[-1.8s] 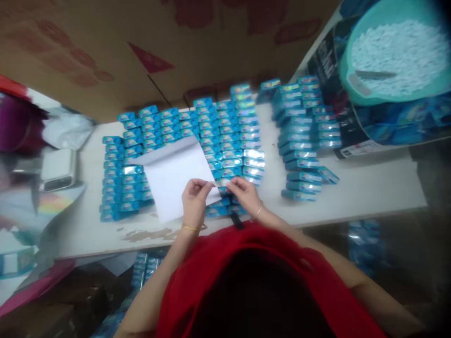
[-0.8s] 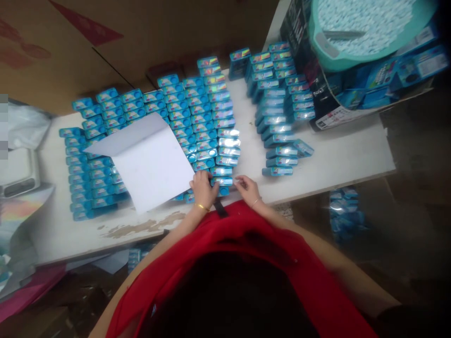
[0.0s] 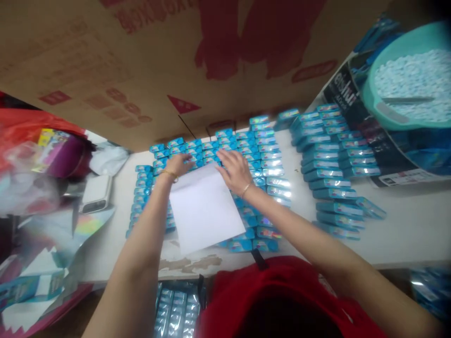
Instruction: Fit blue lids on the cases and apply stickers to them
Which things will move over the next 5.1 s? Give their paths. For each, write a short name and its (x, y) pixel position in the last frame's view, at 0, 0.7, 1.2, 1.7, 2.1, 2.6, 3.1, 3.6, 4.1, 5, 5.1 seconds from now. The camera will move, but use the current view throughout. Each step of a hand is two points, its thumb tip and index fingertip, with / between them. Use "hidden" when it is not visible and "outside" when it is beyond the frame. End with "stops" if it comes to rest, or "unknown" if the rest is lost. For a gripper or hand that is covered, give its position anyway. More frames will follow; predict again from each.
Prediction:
row of blue cases: (272, 174) (272, 174) (272, 174) (272, 174) (272, 174) (272, 174) (272, 174) (270, 182) (270, 182) (273, 168) (269, 163)
holographic sticker: hidden hidden hidden (244, 231) (279, 244) (278, 247) (273, 244) hidden hidden hidden hidden
left hand: (194, 161)/(192, 160) (209, 178)/(212, 176) (211, 184)/(214, 185) (238, 231)/(230, 230) (267, 242)/(266, 244) (266, 245)/(266, 247) (267, 252)/(265, 239) (271, 249)/(283, 223) (280, 237)/(288, 215) (296, 208)/(304, 187) (281, 196)/(286, 172)
right hand: (218, 167)/(215, 155) (222, 190)/(215, 187) (223, 190)/(215, 187) (254, 233)/(253, 235) (293, 248)/(295, 253) (290, 248)/(291, 253) (286, 248)/(281, 238) (290, 194)/(294, 178) (259, 155)/(260, 141) (262, 138)/(263, 124) (259, 127)/(258, 115)

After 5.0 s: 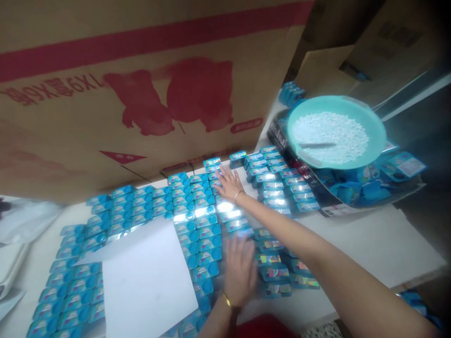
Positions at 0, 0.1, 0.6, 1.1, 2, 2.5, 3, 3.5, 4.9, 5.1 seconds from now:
holographic sticker sheet with white backing: (144, 280) (144, 280) (144, 280) (144, 280) (144, 280) (144, 280) (152, 284) (154, 282) (150, 226) (150, 226)
row of blue cases: (231, 212) (228, 207) (234, 204) (241, 200) (252, 201) stops
holographic sticker: hidden hidden hidden hidden hidden hidden hidden hidden (172, 207) (187, 189)
left hand: (252, 265)/(255, 240) (238, 250)/(238, 223) (236, 225)/(241, 207) (252, 227)/(257, 205) (242, 183)/(237, 178) (215, 186)/(217, 184) (135, 246)/(135, 235) (144, 244)/(148, 238) (160, 203)/(155, 207) (178, 188)/(175, 192)
right hand: (213, 185)/(215, 171) (210, 174)/(209, 162) (211, 173)/(210, 163) (211, 177)/(210, 166) (231, 174)/(232, 162) (216, 162)/(219, 160) (172, 209)/(174, 203) (163, 231)/(164, 236) (177, 206)/(177, 210) (193, 186)/(197, 194)

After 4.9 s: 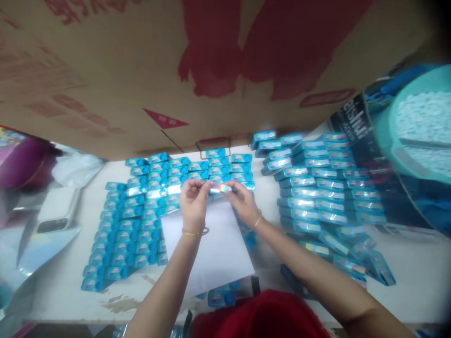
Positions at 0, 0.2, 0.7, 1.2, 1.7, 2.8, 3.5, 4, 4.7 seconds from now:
holographic sticker sheet with white backing: (209, 244) (209, 244) (209, 244) (209, 244) (209, 244) (198, 243) (208, 247) (205, 235) (205, 235)
holographic sticker: (221, 188) (237, 171) (246, 155) (243, 156) stops
holographic sticker: hidden hidden hidden hidden hidden hidden hidden (221, 183) (246, 164)
left hand: (210, 182)/(202, 185) (229, 168)/(223, 172) (238, 153)/(240, 155) (239, 155)/(236, 152) (223, 153)/(228, 151) (202, 244)/(208, 233) (204, 213)/(205, 212) (213, 178)/(205, 182) (239, 164)/(239, 166)
right hand: (229, 189)/(224, 192) (247, 169)/(248, 178) (256, 154)/(255, 159) (257, 157)/(258, 152) (248, 165)/(246, 164) (218, 222)/(221, 219) (216, 204)/(220, 207) (230, 185)/(228, 186) (256, 166)/(255, 171)

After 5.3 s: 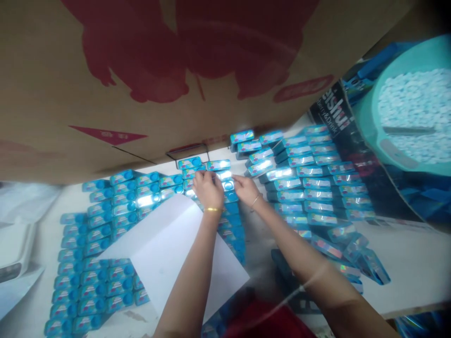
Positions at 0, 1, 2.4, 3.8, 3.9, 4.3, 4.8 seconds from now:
holographic sticker sheet with white backing: (182, 261) (198, 295) (195, 277) (196, 271) (194, 273) (197, 271) (194, 275)
left hand: (216, 178)/(216, 176) (170, 252)/(175, 248) (216, 191)/(216, 194) (174, 225)/(178, 220) (176, 228)/(179, 223) (179, 234)/(182, 230) (170, 240)/(164, 242)
right hand: (236, 182)/(228, 177) (182, 243)/(181, 238) (240, 189)/(240, 195) (198, 238)/(192, 234) (198, 239)/(191, 232) (197, 239)/(190, 234) (192, 247)/(191, 237)

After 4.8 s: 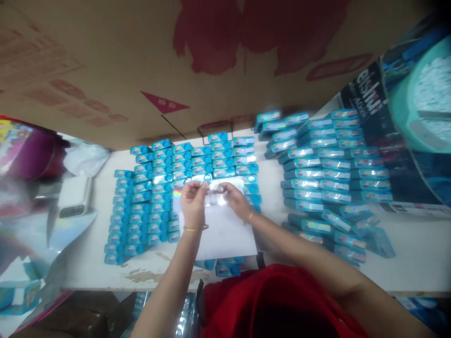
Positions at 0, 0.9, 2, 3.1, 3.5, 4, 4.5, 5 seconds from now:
holographic sticker: (215, 191) (253, 169) (247, 169) stops
holographic sticker: hidden hidden hidden (202, 209) (225, 189) (254, 180) (253, 177) (250, 177)
left hand: (206, 183)/(200, 187) (246, 166)/(245, 169) (199, 183)/(201, 182) (200, 207)/(197, 208) (219, 186)/(212, 189) (245, 182)/(245, 183) (245, 177)/(244, 179) (246, 178)/(239, 173)
right hand: (221, 193)/(218, 190) (263, 164)/(263, 171) (216, 195)/(211, 196) (213, 197)/(210, 196) (234, 188)/(234, 195) (262, 179)/(263, 188) (263, 176)/(264, 183) (263, 185)/(255, 177)

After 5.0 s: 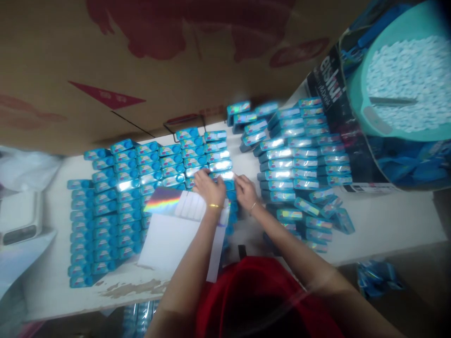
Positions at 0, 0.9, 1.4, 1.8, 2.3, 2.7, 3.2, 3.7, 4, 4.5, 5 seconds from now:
holographic sticker sheet with white backing: (182, 235) (175, 271) (186, 260) (188, 249) (188, 249) (188, 249) (188, 249) (188, 254) (197, 250) (194, 252) (193, 253)
holographic sticker: hidden hidden hidden (151, 238) (226, 192) (229, 186) (225, 187) stops
left hand: (219, 177)/(212, 173) (155, 226)/(159, 221) (154, 251)/(158, 248) (135, 248)/(129, 251) (213, 192)/(214, 196) (219, 189)/(220, 193) (216, 188)/(211, 183) (147, 234)/(143, 225) (147, 246)/(147, 242) (146, 260)/(151, 254) (135, 251)/(132, 233)
right hand: (237, 183)/(230, 175) (169, 221)/(172, 221) (163, 218)/(168, 215) (159, 240)/(164, 236) (237, 191)/(239, 198) (239, 186)/(239, 190) (243, 195)/(234, 189) (160, 244)/(153, 241) (155, 241)/(154, 235) (150, 228)/(157, 229) (145, 234)/(154, 235)

